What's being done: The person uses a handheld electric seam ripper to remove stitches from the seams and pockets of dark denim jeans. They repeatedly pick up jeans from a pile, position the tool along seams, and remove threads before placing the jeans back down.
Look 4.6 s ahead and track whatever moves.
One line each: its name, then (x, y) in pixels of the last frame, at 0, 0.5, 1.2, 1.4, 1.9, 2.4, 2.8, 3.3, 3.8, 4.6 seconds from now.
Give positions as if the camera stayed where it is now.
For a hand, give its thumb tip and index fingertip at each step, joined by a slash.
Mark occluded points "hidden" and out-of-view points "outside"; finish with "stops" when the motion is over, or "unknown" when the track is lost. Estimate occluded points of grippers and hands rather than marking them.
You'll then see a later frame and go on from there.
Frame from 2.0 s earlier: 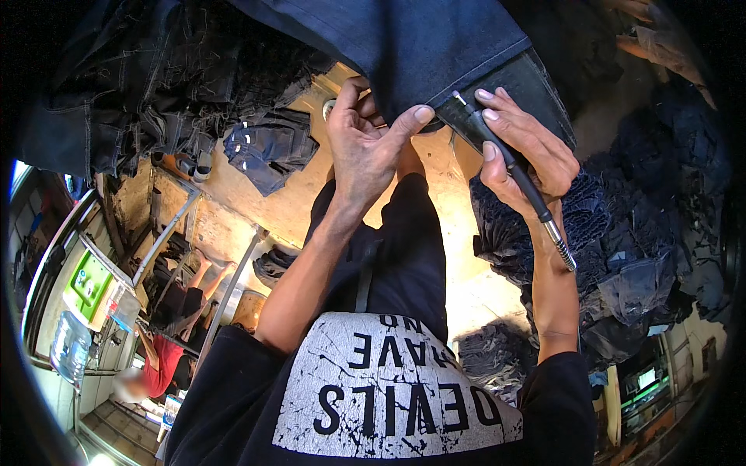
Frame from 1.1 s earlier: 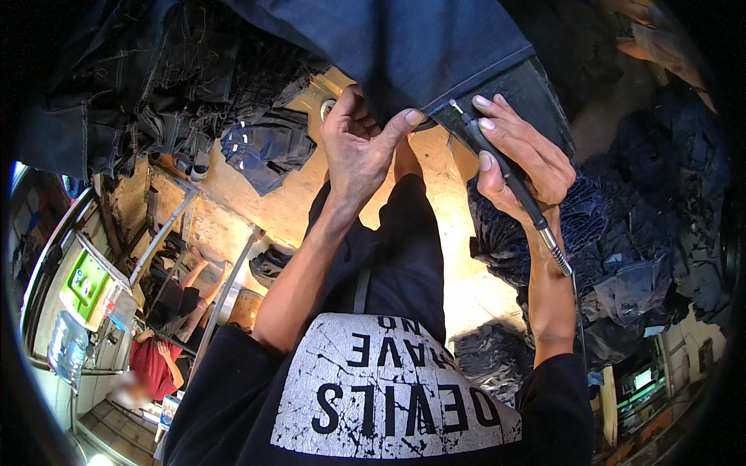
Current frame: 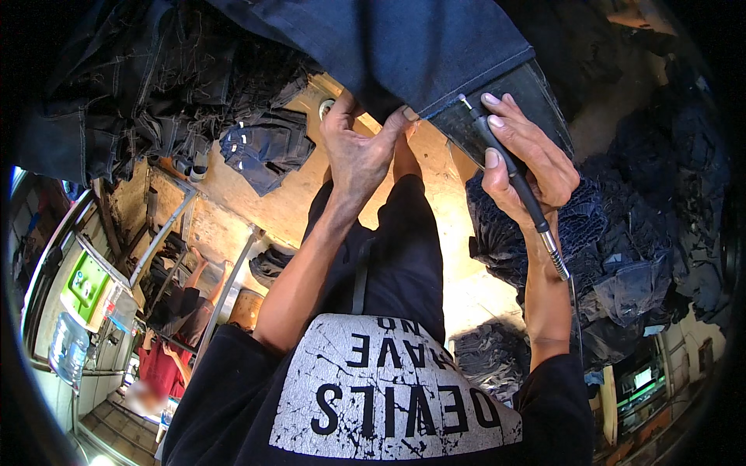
black handheld rotary tool with flexible shaft: (514, 174) (517, 170) (513, 174) (519, 170) (519, 170) (524, 167) (525, 163) (530, 160) (536, 159) (520, 106)
dark blue denim shorts: (408, 44) (408, 44) (407, 45) (406, 46) (408, 45) (408, 46) (408, 45) (406, 44) (395, 32) outside
left hand: (410, 112)/(387, 94) (408, 104)/(389, 94) (403, 101)/(387, 90) (401, 103)/(387, 91) (396, 101)/(388, 101) (393, 101)/(387, 109) (397, 93)/(391, 100) (403, 94)/(394, 94) (405, 93)/(402, 85) outside
right hand: (491, 146)/(491, 117) (498, 144)/(498, 114) (492, 148)/(489, 120) (502, 145)/(501, 115) (503, 146)/(501, 114) (506, 144)/(508, 112) (512, 141)/(513, 111) (515, 139)/(520, 106) (527, 136)/(531, 102) (511, 46)/(529, 35)

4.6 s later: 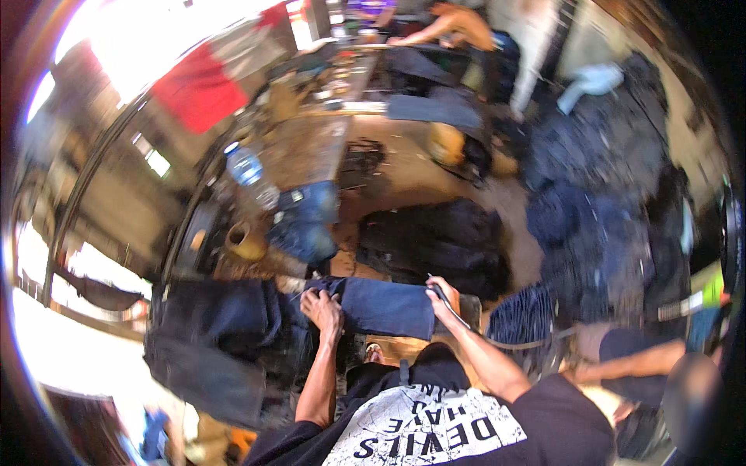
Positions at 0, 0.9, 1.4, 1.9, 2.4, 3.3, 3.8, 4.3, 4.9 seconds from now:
black handheld rotary tool with flexible shaft: (448, 305) (567, 352) (484, 401) (479, 428) (517, 405) (530, 341) (396, 320) (420, 304) (416, 313)
dark blue denim shorts: (371, 306) (523, 334) (363, 417) (344, 444) (339, 439) stops
dark blue denim shorts with white label: hidden hidden (525, 334) (525, 334) (525, 334) (537, 319) (417, 304) (397, 318) (397, 309)
left hand: (338, 295)/(327, 294) (515, 356)/(505, 347) (397, 448)/(392, 437) (322, 463)/(313, 453) (393, 451)/(386, 439) (516, 303)/(524, 292) (368, 276)/(377, 265) (383, 321)/(377, 299) (391, 314)/(369, 295)
right hand: (429, 292)/(430, 283) (559, 335)/(560, 332) (462, 402)/(462, 396) (455, 424)/(456, 418) (502, 397)/(507, 391) (527, 326)/(536, 318) (378, 311)/(383, 299) (403, 312)/(408, 293) (404, 310)/(398, 302)

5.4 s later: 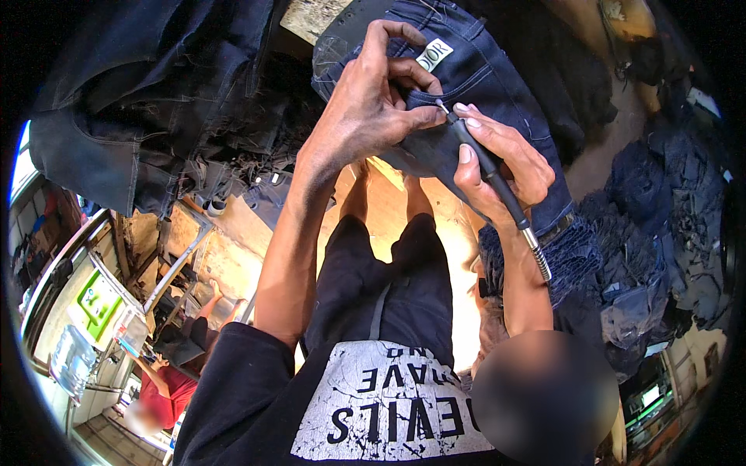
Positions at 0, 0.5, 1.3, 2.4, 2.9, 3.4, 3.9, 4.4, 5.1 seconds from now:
black handheld rotary tool with flexible shaft: (490, 172) (491, 173) (493, 172) (501, 168) (508, 168) (513, 165) (519, 163) (521, 163) (529, 178)
dark blue denim shorts with white label: (460, 105) (459, 102) (453, 106) (452, 113) (456, 113) (456, 115) (456, 120) (457, 119) (386, 59)
left hand: (433, 116)/(415, 45) (446, 113)/(415, 44) (441, 114)/(411, 46) (433, 114)/(402, 51) (430, 115)/(420, 46) (429, 118)/(430, 55) (425, 123)/(437, 65) (427, 120)/(440, 62) outside
right hand: (466, 143)/(472, 121) (466, 143)/(472, 121) (471, 146)/(478, 119) (475, 141)/(485, 118) (485, 138)/(495, 117) (491, 133)/(502, 113) (499, 126)/(507, 108) (498, 124)/(508, 106) (490, 134)/(514, 117)

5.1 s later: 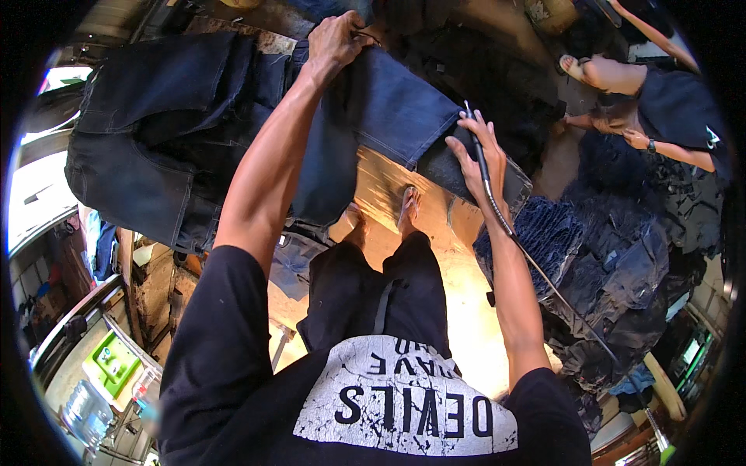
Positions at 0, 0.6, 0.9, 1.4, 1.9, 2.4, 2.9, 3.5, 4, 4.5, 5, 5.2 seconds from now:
black handheld rotary tool with flexible shaft: (483, 161) (495, 152) (486, 173) (465, 200) (465, 199) (468, 198) (471, 195) stops
dark blue denim shorts with white label: (367, 111) (387, 121) (383, 133) (390, 143) stops
left hand: (352, 28)/(353, 4) (417, 161)/(404, 154) (418, 174)/(407, 172) (420, 175)/(412, 171) (417, 176)/(411, 173) (416, 177)/(410, 173) (413, 179)/(409, 172) (410, 180)/(406, 174) stops
right hand: (447, 139)/(460, 124) (469, 128)/(468, 121) (469, 159)/(469, 137) (447, 192)/(445, 175) (447, 191)/(446, 174) (452, 188)/(449, 172) (454, 187)/(452, 170) (457, 184)/(457, 168) (456, 187)/(454, 171) (460, 186)/(459, 170) stops

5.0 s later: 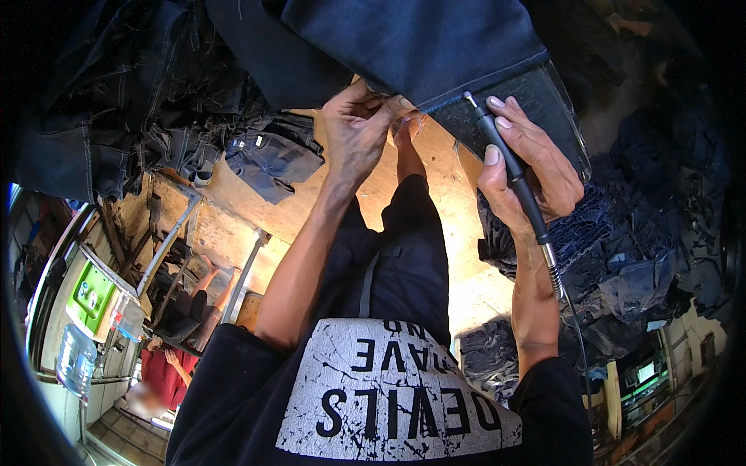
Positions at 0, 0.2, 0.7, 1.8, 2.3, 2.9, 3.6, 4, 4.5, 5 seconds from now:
black handheld rotary tool with flexible shaft: (513, 172) (515, 171) (520, 167) (534, 163) (539, 161) (587, 154) (592, 184) (637, 234) (488, 121) (491, 54)
dark blue denim shorts with white label: (394, 42) (394, 41) (393, 41) (395, 39) (397, 39) outside (427, 32) (571, 161) (412, 1) outside
left hand: (404, 100)/(402, 90) (405, 98)/(400, 92) (406, 100)/(401, 92) (393, 100)/(400, 100) (397, 106)/(402, 96) (400, 205)/(402, 181) (334, 13)/outside (562, 165)/(544, 107) unknown
right hand: (490, 145)/(496, 117) (493, 144)/(500, 116) (503, 141)/(508, 114) (517, 132)/(527, 109) (524, 128)/(534, 108) (569, 91)/(576, 77) (571, 123)/(590, 124) (646, 193)/(651, 196) (443, 101)/(455, 81) (430, 9)/outside

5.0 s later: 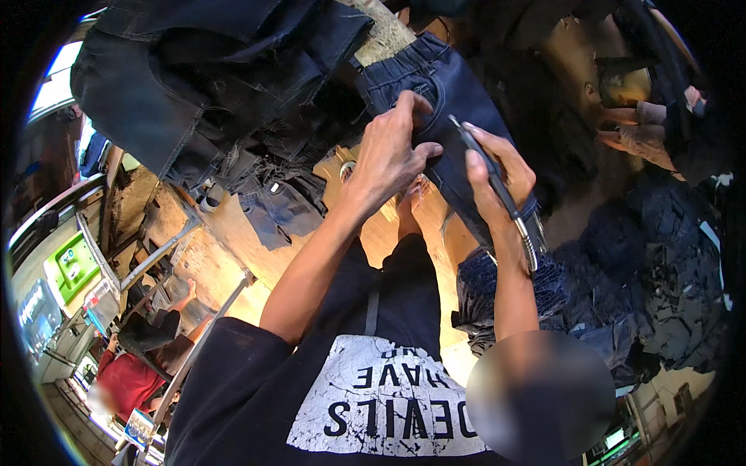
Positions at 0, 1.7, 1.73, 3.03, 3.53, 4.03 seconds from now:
black handheld rotary tool with flexible shaft: (495, 181) (465, 178) (464, 178) (469, 164) (471, 160) (475, 170)
left hand: (437, 150)/(420, 113) (420, 154)/(389, 110) stops
right hand: (473, 151)/(474, 136) (443, 162)/(445, 141) (443, 162)/(445, 141) (452, 146)/(457, 127) (450, 141)/(456, 122) (461, 150)/(469, 129)

